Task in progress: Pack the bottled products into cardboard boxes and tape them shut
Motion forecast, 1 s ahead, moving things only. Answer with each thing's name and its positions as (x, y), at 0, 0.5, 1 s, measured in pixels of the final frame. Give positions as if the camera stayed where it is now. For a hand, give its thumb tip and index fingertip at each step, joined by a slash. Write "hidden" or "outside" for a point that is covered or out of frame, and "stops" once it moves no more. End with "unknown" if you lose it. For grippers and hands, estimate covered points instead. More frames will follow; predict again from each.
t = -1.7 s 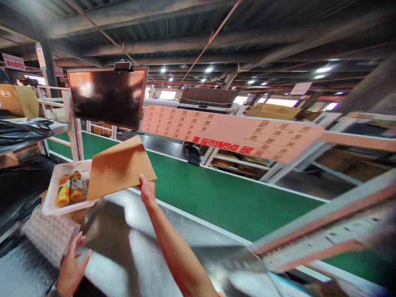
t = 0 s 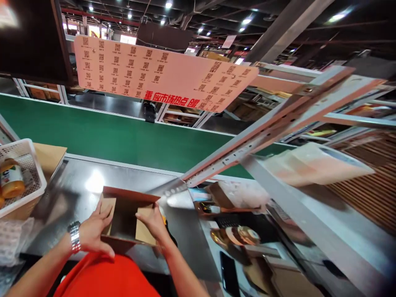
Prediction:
left hand: (110, 254)/(114, 209) (113, 213)/(96, 188) (109, 205)/(103, 198)
right hand: (136, 213)/(147, 200) (155, 196)/(148, 199) (145, 212)/(148, 200)

